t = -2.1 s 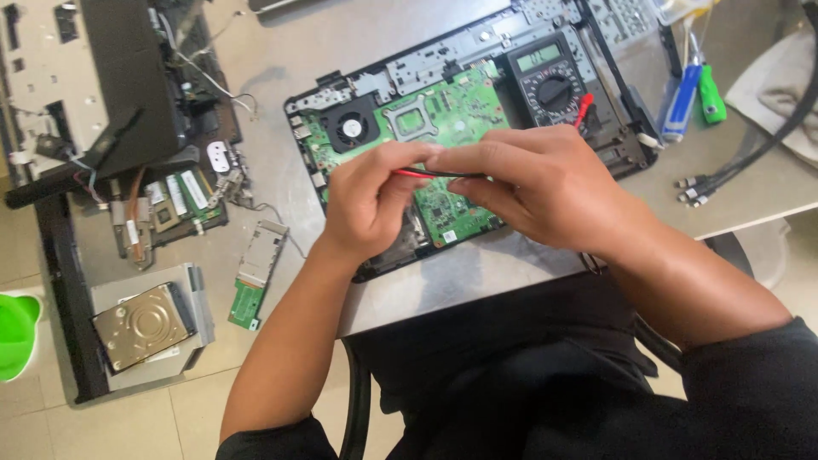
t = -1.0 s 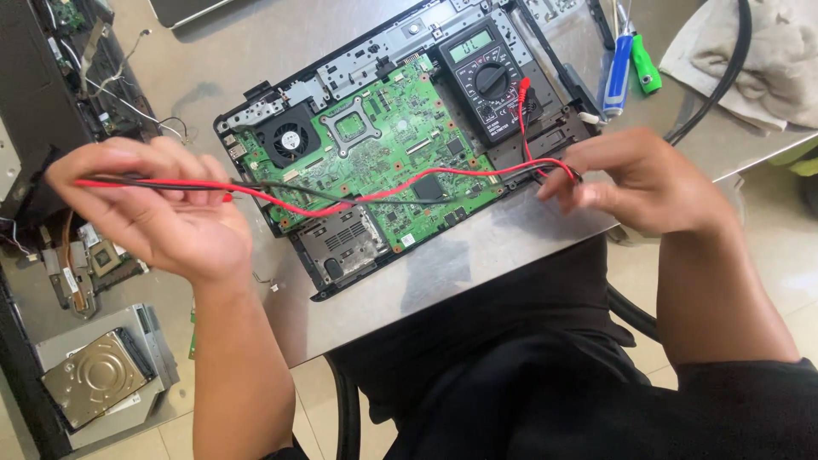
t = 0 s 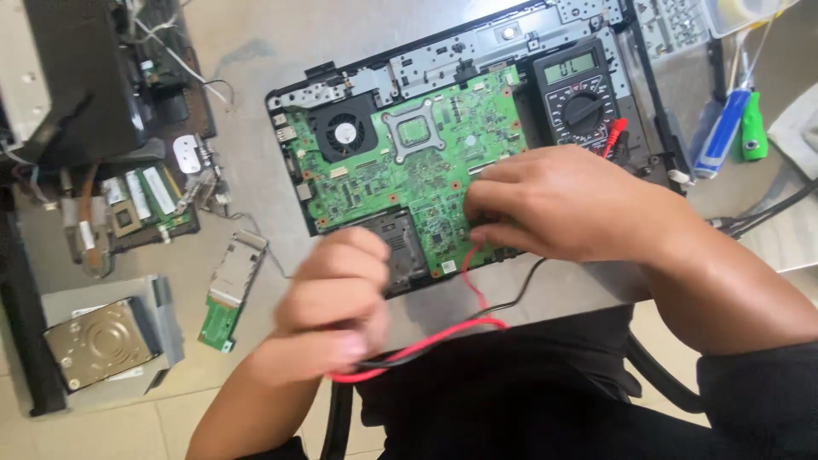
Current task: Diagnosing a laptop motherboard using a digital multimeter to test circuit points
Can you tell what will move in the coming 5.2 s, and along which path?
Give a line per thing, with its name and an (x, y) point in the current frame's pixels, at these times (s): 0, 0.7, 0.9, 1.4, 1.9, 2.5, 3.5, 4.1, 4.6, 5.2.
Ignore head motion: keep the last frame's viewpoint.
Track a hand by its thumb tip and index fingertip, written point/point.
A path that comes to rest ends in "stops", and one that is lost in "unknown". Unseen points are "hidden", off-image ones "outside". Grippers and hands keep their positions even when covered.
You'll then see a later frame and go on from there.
red multimeter probe with lead: (358, 376) (497, 211) (457, 242) (458, 229) (411, 171) (392, 181) (425, 46) (431, 48) stops
black multimeter probe with lead: (368, 365) (469, 290) (471, 246) (486, 232) (546, 147) (543, 139) (482, 131) (478, 122) stops
left hand: (380, 312)/(348, 340) (457, 258)/(480, 260) (478, 281)/(500, 280) (461, 236)/(459, 245) (390, 191)/(387, 189) (424, 166)/(414, 165) (426, 45)/outside (437, 53)/(419, 5) stops
right hand: (471, 240)/(489, 220) (458, 227)/(447, 194) (455, 252)/(449, 226) (474, 193)/(434, 199) (535, 131)/(529, 112) (514, 126)/(542, 120) (490, 164)/(458, 155) (478, 170)/(452, 146) stops

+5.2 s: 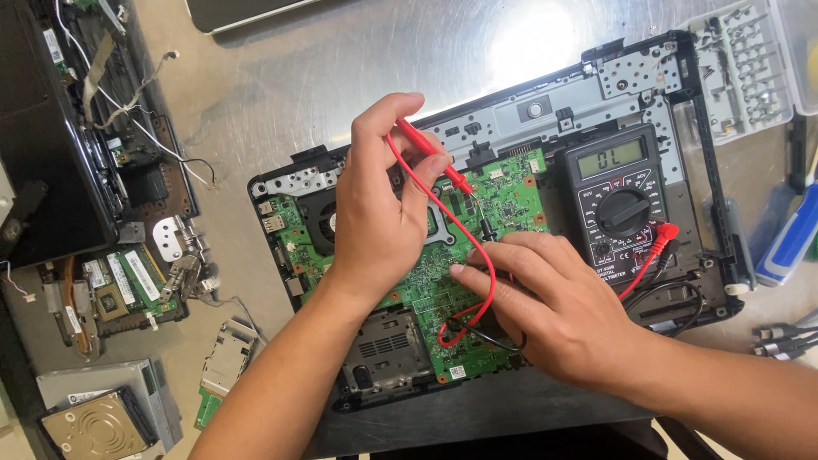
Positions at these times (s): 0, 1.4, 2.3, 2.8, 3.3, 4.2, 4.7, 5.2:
left hand: (438, 153)/(416, 106) (436, 156)/(412, 99) (441, 156)/(409, 95) (440, 155)/(407, 96) (438, 156)/(404, 93) (440, 157)/(393, 89) (439, 158)/(394, 89) (445, 159)/(397, 84)

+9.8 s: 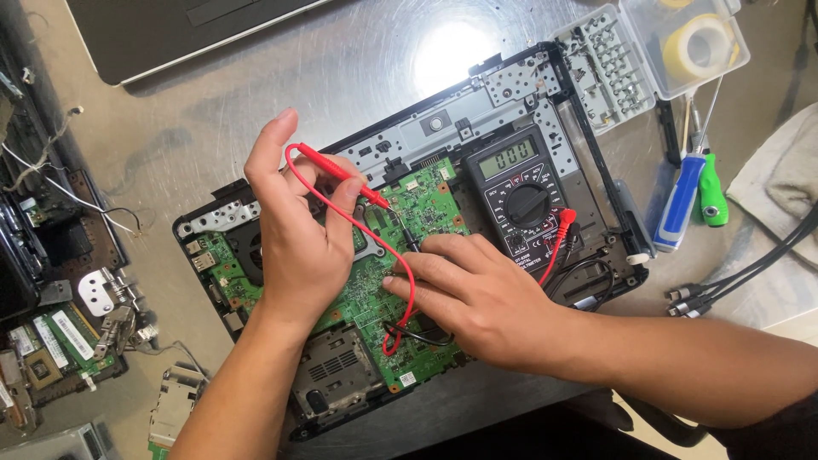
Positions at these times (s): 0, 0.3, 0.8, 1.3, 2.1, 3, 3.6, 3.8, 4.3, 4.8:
red multimeter probe with lead: (341, 175) (342, 176) (343, 178) (340, 177) (342, 178) (336, 433) outside outside outside outside
black multimeter probe with lead: (413, 245) (413, 245) (412, 245) (411, 245) (413, 244) (645, 221) outside outside outside (809, 381)
left hand: (349, 178)/(296, 124) (350, 179)/(296, 124) (350, 179)/(296, 124) (351, 180)/(293, 124) (350, 179)/(294, 124) (352, 428)/(330, 436) outside outside outside outside
right hand: (422, 294)/(389, 277) (423, 295)/(390, 278) (425, 292)/(391, 278) (428, 290)/(390, 281) (426, 289)/(393, 280) (676, 195)/(688, 186) outside unknown

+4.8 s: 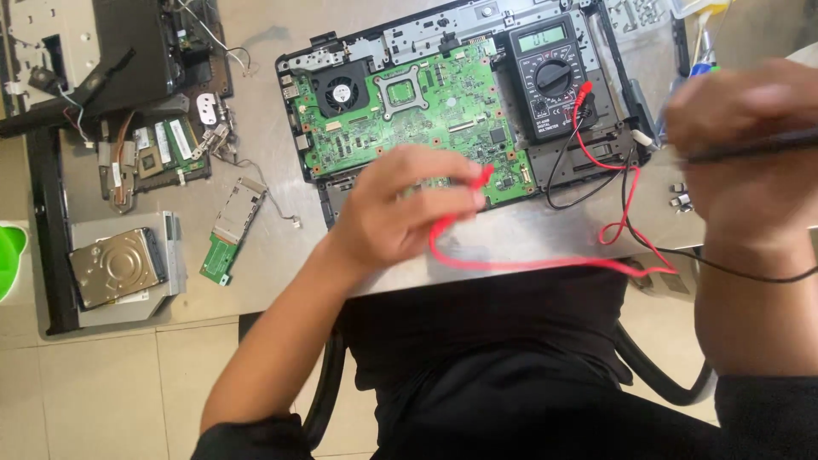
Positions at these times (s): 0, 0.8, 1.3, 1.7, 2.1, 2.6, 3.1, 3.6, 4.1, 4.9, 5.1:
red multimeter probe with lead: (463, 198) (443, 109) (468, 144) (422, 162) (369, 74) (380, 94) stops
black multimeter probe with lead: (748, 147) (521, 109) (511, 125) (494, 127) (462, 135) (454, 153) (445, 141) (438, 128) stops
left hand: (469, 210)/(474, 205) (426, 120)/(433, 122) (452, 153)/(462, 161) (440, 154)/(458, 151) (390, 80)/(388, 74) (397, 104)/(394, 90) (395, 99)/(399, 87) stops
right hand: (736, 136)/(729, 128) (512, 126)/(508, 126) (496, 148)/(484, 139) (487, 150)/(472, 138) (448, 130)/(447, 129) (442, 153)/(443, 149) (435, 139)/(438, 139) (435, 136)/(442, 139) (437, 139)/(445, 141) stops

